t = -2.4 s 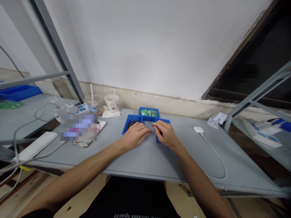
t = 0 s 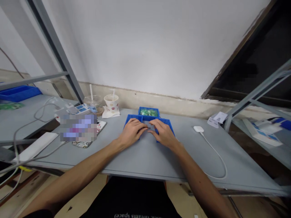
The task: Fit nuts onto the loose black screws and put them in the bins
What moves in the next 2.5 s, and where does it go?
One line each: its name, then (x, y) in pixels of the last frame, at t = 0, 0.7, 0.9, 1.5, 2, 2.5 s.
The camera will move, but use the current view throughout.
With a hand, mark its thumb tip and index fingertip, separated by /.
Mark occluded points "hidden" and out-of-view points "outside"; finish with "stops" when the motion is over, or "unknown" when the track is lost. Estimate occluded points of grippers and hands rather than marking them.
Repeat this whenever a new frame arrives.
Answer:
small black screw: (150, 130) (150, 129) (150, 129) (155, 126) hidden hidden
left hand: (147, 128)/(148, 129) (148, 128)/(148, 129) (148, 129)/(148, 129) (146, 127)/(146, 128) (142, 122)/(142, 123) (140, 117)/(141, 118)
right hand: (149, 130)/(148, 126) (149, 130)/(149, 129) (149, 129)/(150, 132) (157, 127)/(156, 130) (171, 117)/(173, 124) (167, 118)/(172, 127)

